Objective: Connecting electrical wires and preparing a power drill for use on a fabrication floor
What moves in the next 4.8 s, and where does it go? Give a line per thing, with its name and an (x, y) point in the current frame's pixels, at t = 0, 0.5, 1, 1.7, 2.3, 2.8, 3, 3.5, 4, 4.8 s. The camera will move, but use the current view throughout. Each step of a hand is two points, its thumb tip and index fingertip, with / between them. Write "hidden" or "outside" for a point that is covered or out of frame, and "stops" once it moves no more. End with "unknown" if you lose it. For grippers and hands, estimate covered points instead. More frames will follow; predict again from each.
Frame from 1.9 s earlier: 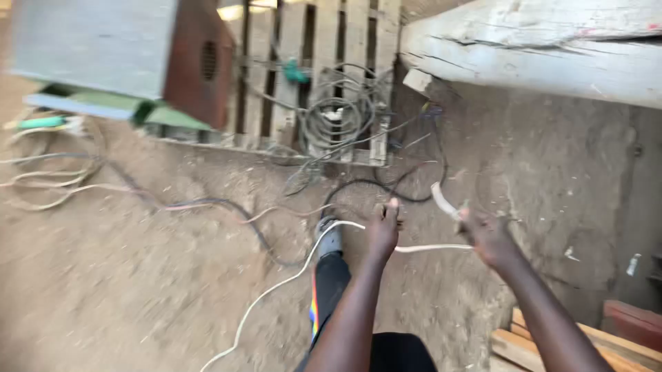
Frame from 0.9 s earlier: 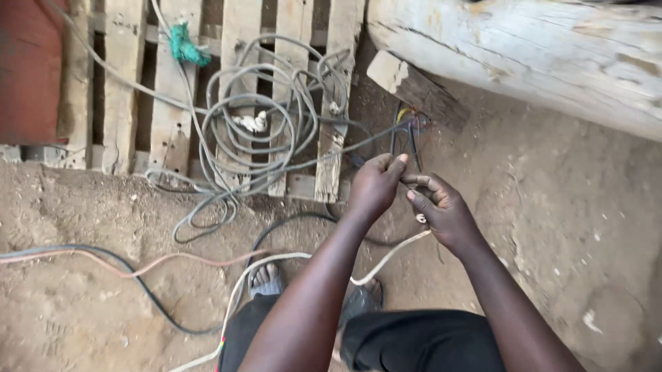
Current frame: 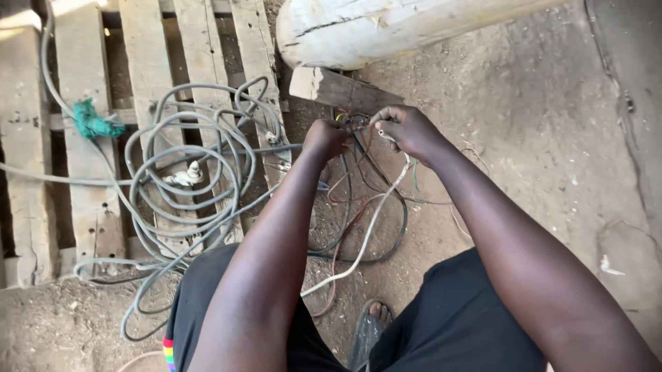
white electrical cable: (378, 212) (375, 212) (373, 207) (373, 205) (364, 197) (369, 201) (373, 204) (379, 208) (374, 198) (373, 204)
left hand: (353, 129)/(354, 133) (356, 117)/(357, 124) (347, 117)/(356, 125) (345, 115)/(350, 121) (361, 113)/(356, 120) (348, 111)/(354, 119) (349, 110)/(357, 121) (365, 127)/(361, 129) (359, 121)/(356, 126) (347, 122)/(346, 127)
right hand: (377, 126)/(374, 124) (376, 124)/(376, 120) (367, 126)/(366, 123) (374, 119)/(373, 116) (367, 112)/(368, 108) (367, 119)/(369, 115) (368, 123)/(367, 120) (369, 124)/(368, 123) (392, 109)/(379, 112) (412, 146)/(403, 133)

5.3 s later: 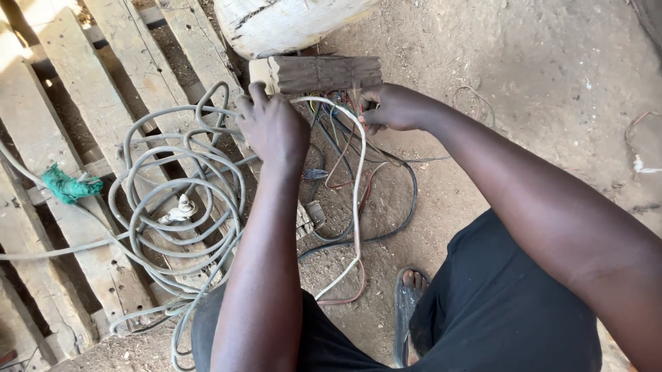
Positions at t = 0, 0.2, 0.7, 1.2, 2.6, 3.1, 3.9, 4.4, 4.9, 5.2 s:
white electrical cable: (357, 186) (354, 186) (324, 206) (331, 202) (325, 204) stops
left hand: (281, 114)/(283, 111) (280, 124)/(277, 125) (333, 109)/(332, 72) (341, 118)/(338, 127) (345, 115)/(339, 126) (341, 117)/(334, 127) (338, 116)/(336, 126) (334, 115)/(341, 126) (342, 114)/(338, 124) (348, 113)/(343, 123)
right hand: (364, 119)/(363, 119) (361, 122)/(357, 116) (343, 128)/(333, 121) (340, 103)/(351, 109) (343, 85)/(347, 92) (347, 97)/(357, 106) (342, 109)/(345, 108) (338, 90)/(366, 109) (352, 103)/(354, 101) (351, 87)/(368, 105)

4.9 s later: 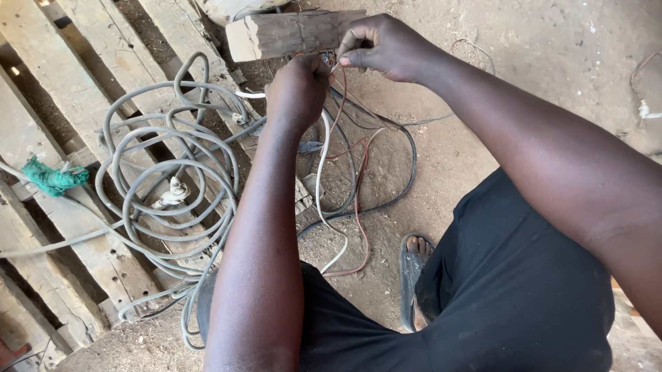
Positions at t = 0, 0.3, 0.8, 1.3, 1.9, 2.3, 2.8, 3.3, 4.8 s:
white electrical cable: (319, 178) (320, 177) (321, 172) (316, 170) (307, 170) (305, 169) (307, 167) (305, 166) (315, 162)
left hand: (329, 75)/(326, 86) (335, 74)/(331, 85) (329, 77)/(330, 91) (318, 81)/(327, 88) (307, 81)/(316, 90) (322, 76)/(318, 84) (333, 75)/(326, 73) (330, 71)/(328, 81) (339, 65)/(342, 61)
right hand: (339, 62)/(341, 59) (336, 44)/(356, 62) (341, 73)/(331, 59) (341, 67)/(351, 73) (342, 67)/(332, 54) (333, 57)/(345, 64) (326, 33)/(357, 52) (318, 60)/(303, 45) (330, 54)/(340, 54)

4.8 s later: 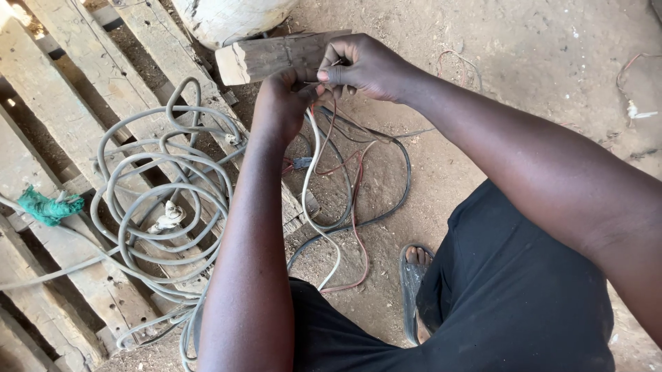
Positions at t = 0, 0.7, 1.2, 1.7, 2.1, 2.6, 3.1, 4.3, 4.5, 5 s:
white electrical cable: (306, 183) (324, 185) (335, 180) (335, 171) (335, 167) (336, 152) (326, 120) (331, 115) stops
left hand: (325, 87)/(327, 83) (318, 106)/(316, 114) (316, 114)/(311, 114) (309, 101)/(313, 107) (322, 89)/(323, 95) (323, 83)/(324, 85) (322, 79)/(323, 82) (321, 82)/(322, 85) stops
right hand: (316, 78)/(325, 77) (350, 77)/(352, 76) (348, 83)/(354, 87) (354, 85)/(354, 86) (355, 79)/(352, 78) (335, 79)/(327, 80) (323, 78)/(320, 83) (318, 75)/(324, 81) (318, 79)/(322, 83) (330, 79)/(323, 71)

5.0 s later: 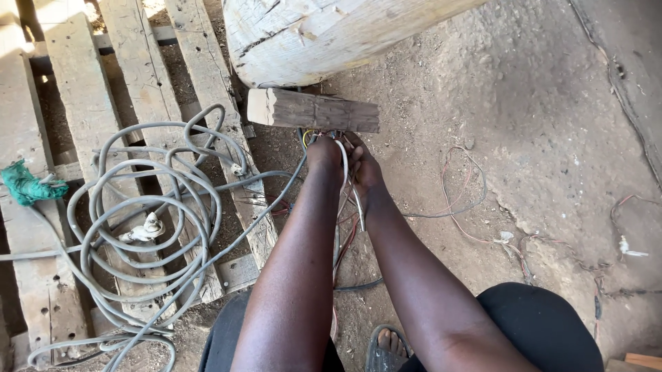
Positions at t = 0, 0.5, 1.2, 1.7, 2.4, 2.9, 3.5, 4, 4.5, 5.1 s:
white electrical cable: (344, 174) (341, 171) (336, 175) (341, 176) (347, 190) (338, 189) (345, 187) (348, 189) (343, 196) (340, 194)
left hand: (343, 141)/(342, 145) (337, 141)/(336, 146) (333, 142)/(330, 147) (334, 141)/(330, 146) (333, 143)/(331, 149) (335, 139)/(333, 148) (339, 143)/(333, 148) (338, 143)/(333, 147) (337, 139)/(338, 146) (328, 143)/(331, 143)
right hand: (351, 140)/(347, 132) (348, 131)/(343, 135) (342, 139)/(339, 140) (347, 134)/(342, 139) (338, 137)/(337, 132) (336, 138)/(332, 136) (339, 135)/(336, 134) (335, 135)/(333, 132) (343, 133)/(347, 138) (343, 134)/(342, 131)

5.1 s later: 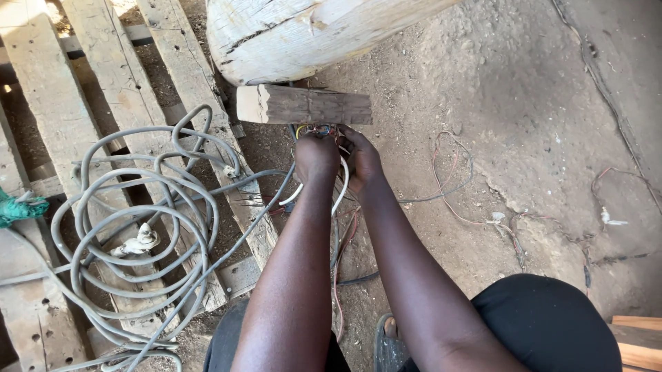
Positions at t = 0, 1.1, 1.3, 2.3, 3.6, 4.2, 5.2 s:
white electrical cable: (342, 191) (293, 193) (287, 188) (287, 190) (343, 199) (343, 204) (344, 204)
left hand: (327, 140)/(329, 140) (334, 141)/(337, 142) (337, 143)/(337, 137) (337, 151)/(343, 147) (341, 131)/(344, 129) (339, 135)/(340, 132) (351, 141)/(351, 140)

